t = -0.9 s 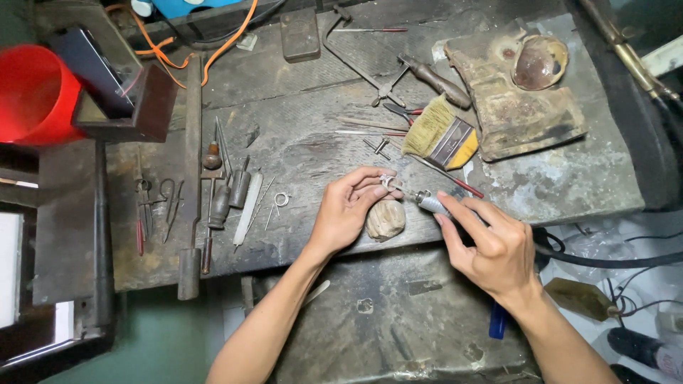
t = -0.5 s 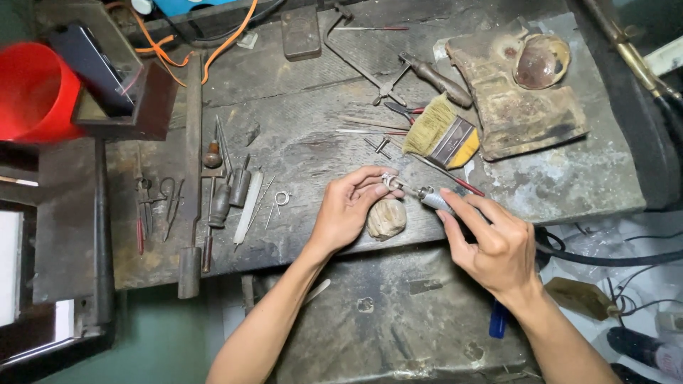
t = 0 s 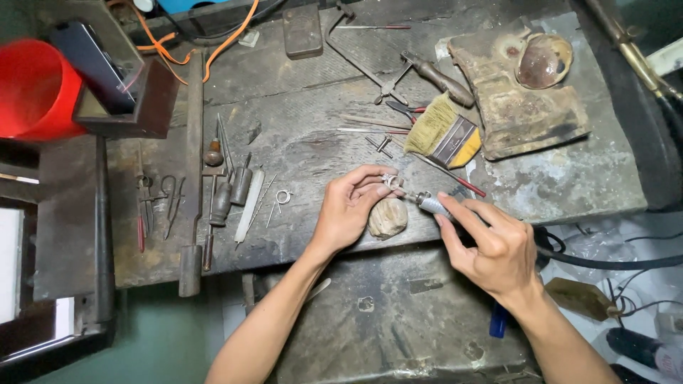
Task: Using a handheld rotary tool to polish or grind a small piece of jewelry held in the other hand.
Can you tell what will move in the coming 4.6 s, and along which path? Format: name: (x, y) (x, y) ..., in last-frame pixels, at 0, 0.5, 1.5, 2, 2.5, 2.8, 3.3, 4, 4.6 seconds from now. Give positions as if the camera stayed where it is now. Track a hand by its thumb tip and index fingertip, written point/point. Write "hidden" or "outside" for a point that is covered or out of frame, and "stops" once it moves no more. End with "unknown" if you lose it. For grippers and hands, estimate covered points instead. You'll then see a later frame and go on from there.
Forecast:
small silver ring: (393, 182) (378, 176) (388, 185) (393, 181) (393, 182) (390, 182) (388, 184) (391, 181) (395, 180)
left hand: (386, 186)/(394, 166) (386, 184)/(386, 158) (391, 194)/(384, 180) (393, 189)/(395, 167) (393, 190)/(397, 168) (393, 192)/(389, 175) (390, 192)/(381, 183) (392, 188)/(391, 168) (391, 187)/(399, 168)

